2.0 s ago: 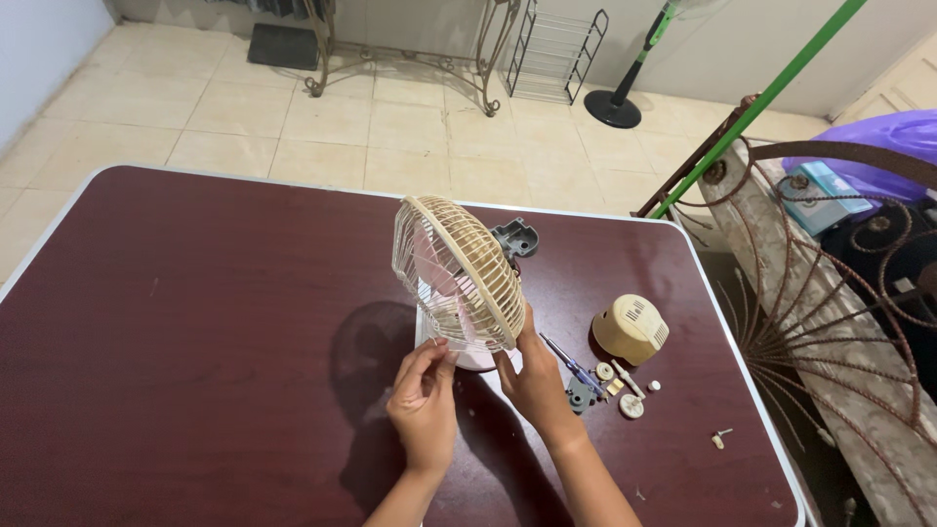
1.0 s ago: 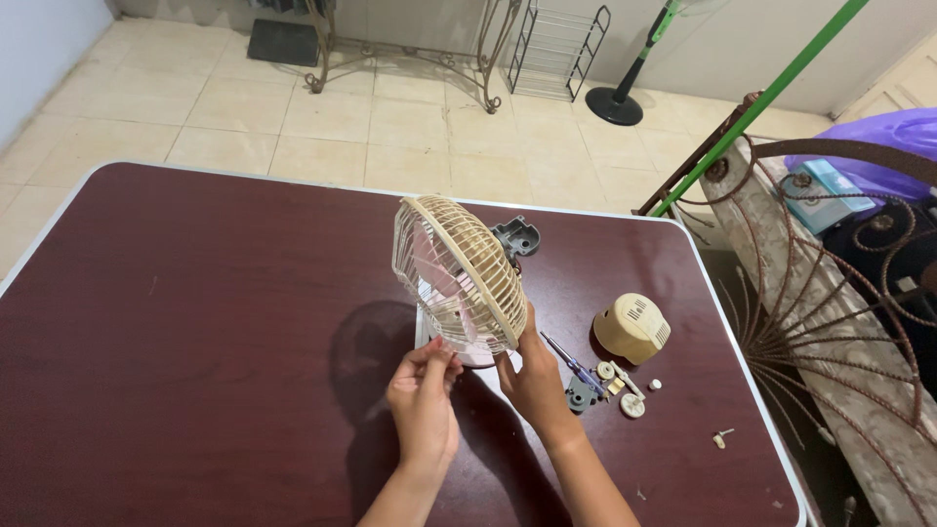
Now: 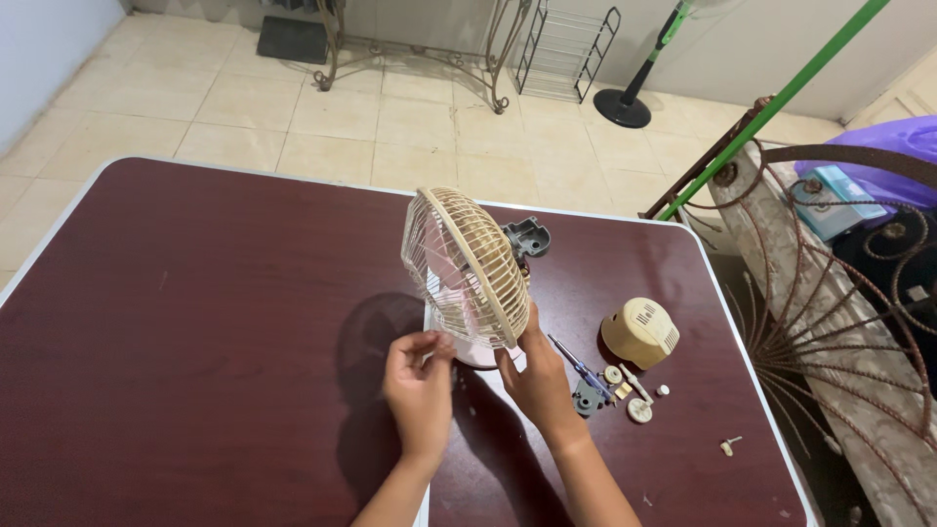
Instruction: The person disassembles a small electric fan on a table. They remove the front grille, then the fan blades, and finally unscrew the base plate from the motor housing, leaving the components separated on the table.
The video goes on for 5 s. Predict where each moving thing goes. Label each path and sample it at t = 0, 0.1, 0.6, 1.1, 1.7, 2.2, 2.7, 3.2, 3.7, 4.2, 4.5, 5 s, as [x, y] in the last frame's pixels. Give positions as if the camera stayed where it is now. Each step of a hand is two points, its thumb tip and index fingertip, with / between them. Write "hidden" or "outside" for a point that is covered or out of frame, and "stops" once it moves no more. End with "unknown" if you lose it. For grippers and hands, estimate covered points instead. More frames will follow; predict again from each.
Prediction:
left hand: [446, 341]/[436, 336] [466, 354]/[452, 346] [493, 353]/[491, 344] [483, 349]/[493, 337] [487, 351]/[486, 340] [481, 356]/[452, 348] [477, 350]/[414, 288] [483, 352]/[423, 294] [487, 352]/[422, 295] [476, 349]/[433, 295] [476, 345]/[425, 286] [472, 339]/[427, 285]
right hand: [498, 348]/[528, 296] [497, 349]/[530, 296] [498, 346]/[531, 292] [503, 346]/[527, 286] [501, 348]/[527, 288] [495, 350]/[528, 294] [476, 338]/[491, 307] [472, 329]/[479, 303] [467, 337]/[479, 305] [465, 343]/[480, 306] [475, 338]/[480, 306] [482, 327]/[484, 302]

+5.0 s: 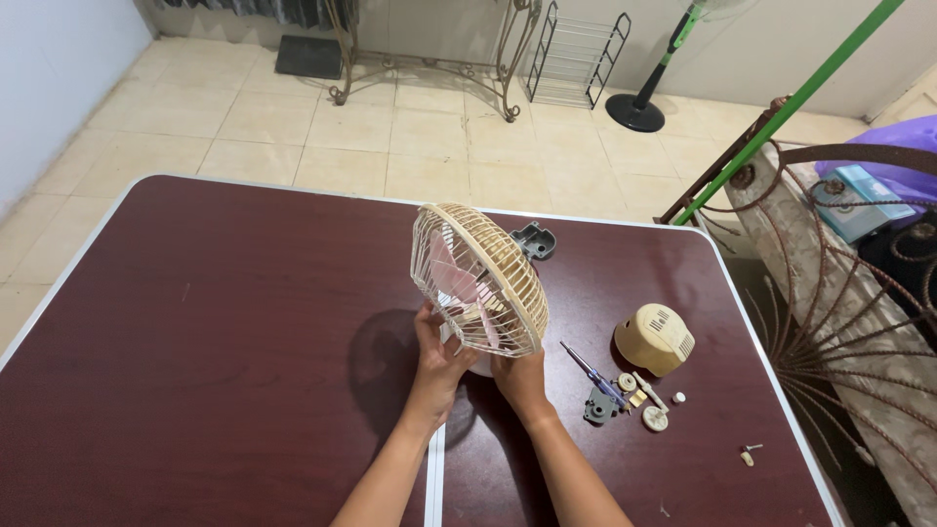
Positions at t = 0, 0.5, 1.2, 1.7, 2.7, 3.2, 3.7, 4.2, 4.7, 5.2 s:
small fan body with beige rear grille: [505, 284] [505, 281] [504, 285] [501, 288] [491, 294] stops
left hand: [481, 347]/[436, 295] [475, 342]/[438, 294] [464, 347]/[439, 292] [400, 304]/[402, 278] [408, 247]/[411, 238] [410, 238]/[414, 239] [411, 241]/[424, 225] [407, 243]/[412, 227] [396, 254]/[408, 249] [402, 245]/[412, 244]
right hand: [491, 336]/[493, 310] [510, 348]/[514, 333] [515, 357]/[515, 334] [556, 310]/[553, 276] [402, 221]/[446, 219] [414, 224]/[438, 210] [416, 227]/[427, 218] [399, 223]/[430, 217] [403, 220]/[435, 230] [400, 218]/[426, 229]

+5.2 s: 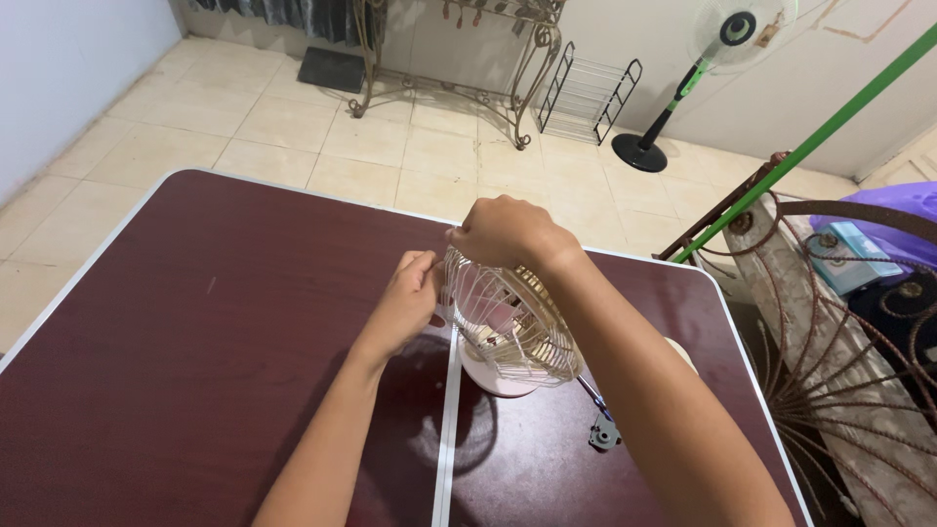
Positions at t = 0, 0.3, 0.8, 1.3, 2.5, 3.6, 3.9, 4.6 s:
small fan body with beige rear grille: [531, 321] [531, 315] [523, 307] [525, 305] [530, 309] [527, 305] [525, 303] [519, 304]
left hand: [442, 260]/[449, 259] [442, 262]/[450, 273] [437, 293]/[453, 282] [502, 383]/[438, 279] [513, 384]/[455, 272] [501, 386]/[434, 293] [492, 383]/[426, 293] [483, 376]/[429, 274]
right hand: [449, 234]/[469, 246] [454, 219]/[471, 238] [558, 300]/[546, 260] [532, 384]/[576, 308] [515, 353]/[524, 324] [525, 355]/[544, 316] [529, 374]/[559, 311] [543, 373]/[556, 311]

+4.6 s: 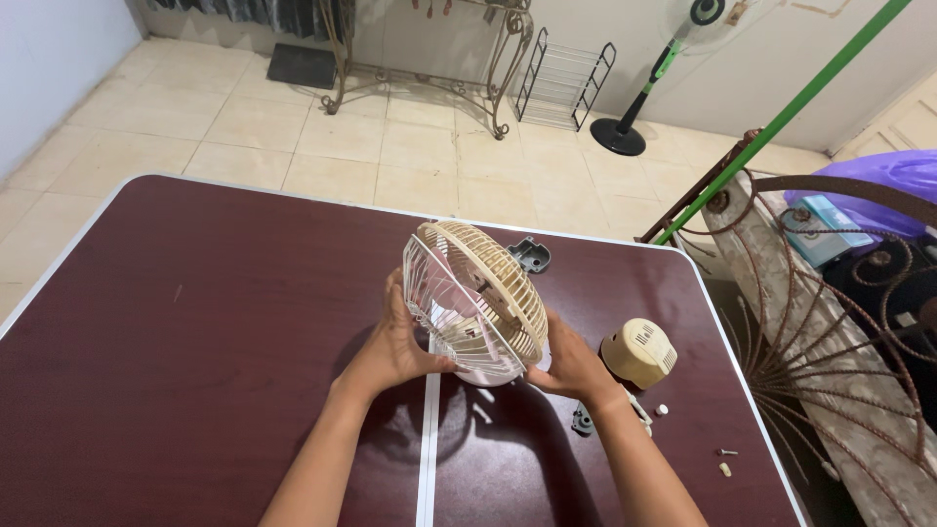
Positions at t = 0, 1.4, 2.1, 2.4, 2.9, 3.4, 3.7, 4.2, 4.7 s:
white wire front grille: [451, 315] [439, 306] [410, 308] [363, 321] [298, 322] [240, 333] [203, 342] [185, 347] [188, 346]
left hand: [460, 369]/[398, 271] [453, 364]/[395, 257] [419, 376]/[351, 273] [376, 390]/[303, 304] [295, 398]/[235, 313] [259, 406]/[201, 324] [219, 387]/[172, 336] [204, 394]/[157, 343] [208, 392]/[164, 342]
right hand: [522, 363]/[532, 300] [517, 359]/[520, 317] [434, 405]/[449, 370] [403, 384]/[400, 352] [332, 381]/[340, 326] [261, 377]/[281, 313] [222, 383]/[240, 321] [209, 382]/[217, 322] [223, 380]/[221, 331]

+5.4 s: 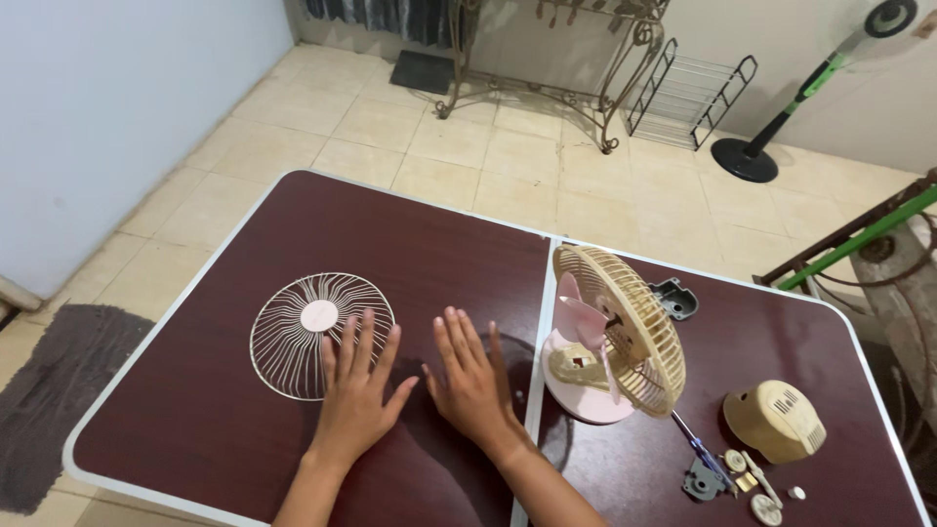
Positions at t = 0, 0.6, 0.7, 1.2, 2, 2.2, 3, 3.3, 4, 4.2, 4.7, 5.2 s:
left hand: [414, 382]/[396, 326] [554, 365]/[545, 301] [576, 364]/[561, 298] [616, 341]/[582, 287] [616, 326]/[587, 289] [618, 327]/[585, 279] [597, 365]/[559, 287] [602, 354]/[586, 307] [619, 349]/[569, 269] [602, 345]/[606, 300] [615, 354]/[610, 310] [614, 356]/[628, 323]
right hand: [427, 367]/[441, 320] [564, 371]/[588, 344] [590, 373]/[633, 347] [659, 369]/[705, 324] [653, 351]/[693, 324] [653, 350]/[693, 325] [659, 348]/[693, 320] [655, 349]/[692, 320] [669, 364]/[690, 321] [666, 366]/[690, 322] [665, 367]/[701, 337] [661, 381]/[700, 345]

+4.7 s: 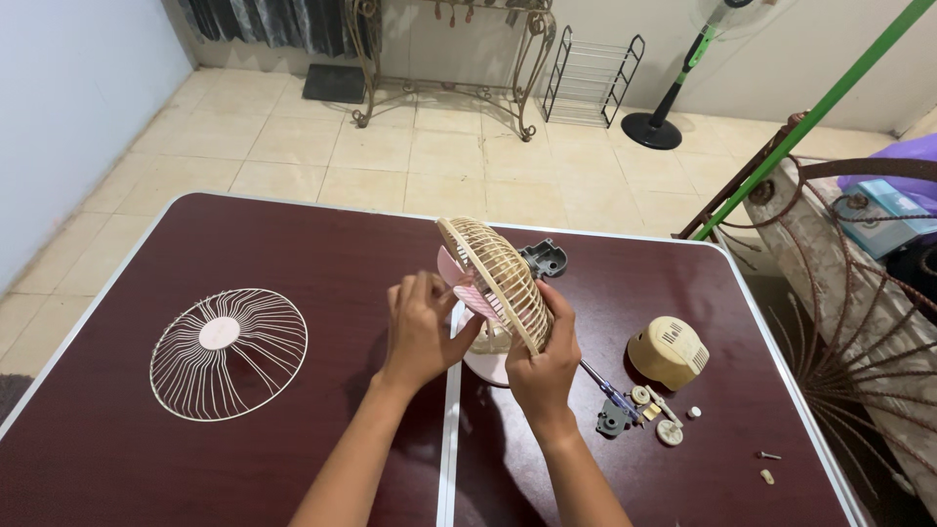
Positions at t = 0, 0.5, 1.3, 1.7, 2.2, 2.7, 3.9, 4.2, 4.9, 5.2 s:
pink fan blades: [466, 287] [469, 292] [469, 290] [461, 316] [487, 328] [437, 326] [267, 353] [237, 361] [248, 371] [260, 373]
left hand: [480, 318]/[469, 277] [478, 319]/[485, 286] [492, 319]/[498, 263] [474, 334]/[476, 267] [480, 314]/[464, 299] [447, 311]/[422, 314] [276, 345]/[261, 325] [245, 355]/[232, 325] [257, 365]/[244, 334] [277, 367]/[265, 333]
right hand: [521, 319]/[543, 285] [522, 333]/[546, 294] [516, 318]/[548, 300] [529, 312]/[560, 293] [477, 379]/[492, 380] [432, 370]/[439, 339] [296, 396]/[272, 356] [262, 406]/[246, 363] [274, 415]/[270, 369] [281, 417]/[275, 371]

